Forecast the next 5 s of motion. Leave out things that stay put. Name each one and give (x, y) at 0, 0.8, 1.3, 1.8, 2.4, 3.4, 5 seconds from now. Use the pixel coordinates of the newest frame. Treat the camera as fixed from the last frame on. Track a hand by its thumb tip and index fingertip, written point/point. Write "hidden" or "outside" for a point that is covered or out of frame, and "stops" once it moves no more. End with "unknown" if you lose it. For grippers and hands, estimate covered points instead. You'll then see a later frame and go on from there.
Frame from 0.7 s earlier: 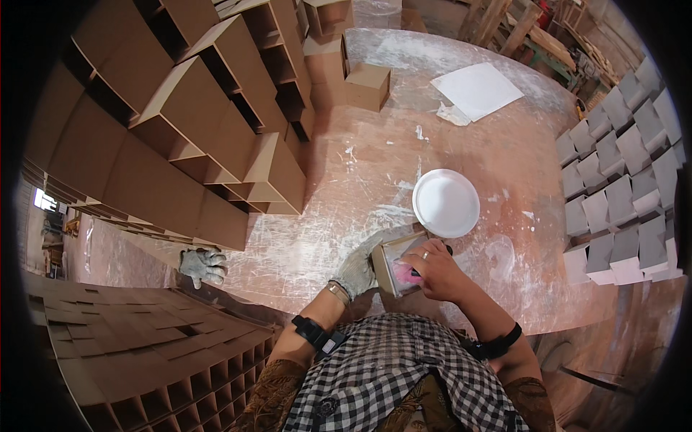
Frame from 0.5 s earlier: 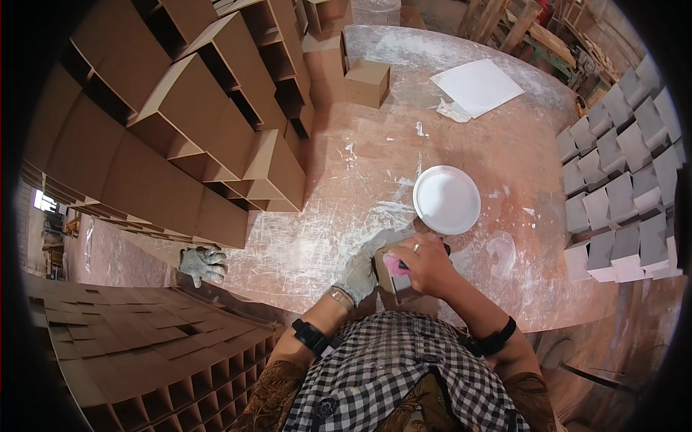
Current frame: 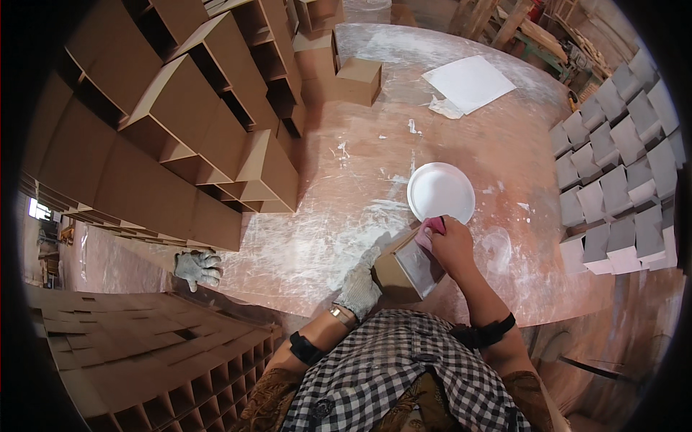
small brown box with a white-coated face: (409, 268) (406, 270) (394, 279) (391, 254) (382, 250) (387, 245) (386, 240)
pink applicator pad: (430, 235) (428, 244) (407, 278) (412, 240) (398, 245) (429, 261) (417, 228)
left hand: (386, 273)/(386, 244) (376, 270)/(387, 260) (393, 238)/(401, 236) (364, 228)/(378, 227) (358, 228)/(370, 226) (354, 224)/(367, 224) (360, 223)/(361, 226)
right hand: (431, 231)/(435, 227) (423, 240)/(427, 234) (415, 283)/(403, 267) (416, 243)/(419, 225) (400, 226)/(404, 223) (425, 247)/(432, 246) (416, 216)/(426, 215)

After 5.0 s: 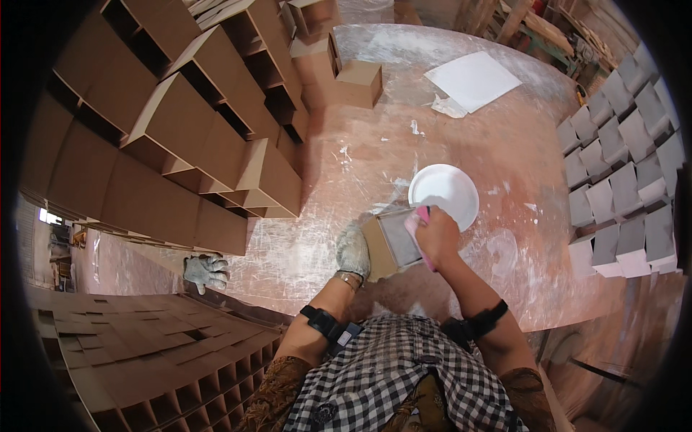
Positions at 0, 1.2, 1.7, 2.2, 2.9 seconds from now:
pink applicator pad: (421, 232) (437, 238) (450, 254) (463, 227) (453, 246)
right hand: (419, 220)/(430, 219) (436, 226)/(443, 225) (440, 237)/(449, 239) (469, 205)/(464, 202) (456, 221)/(451, 219)

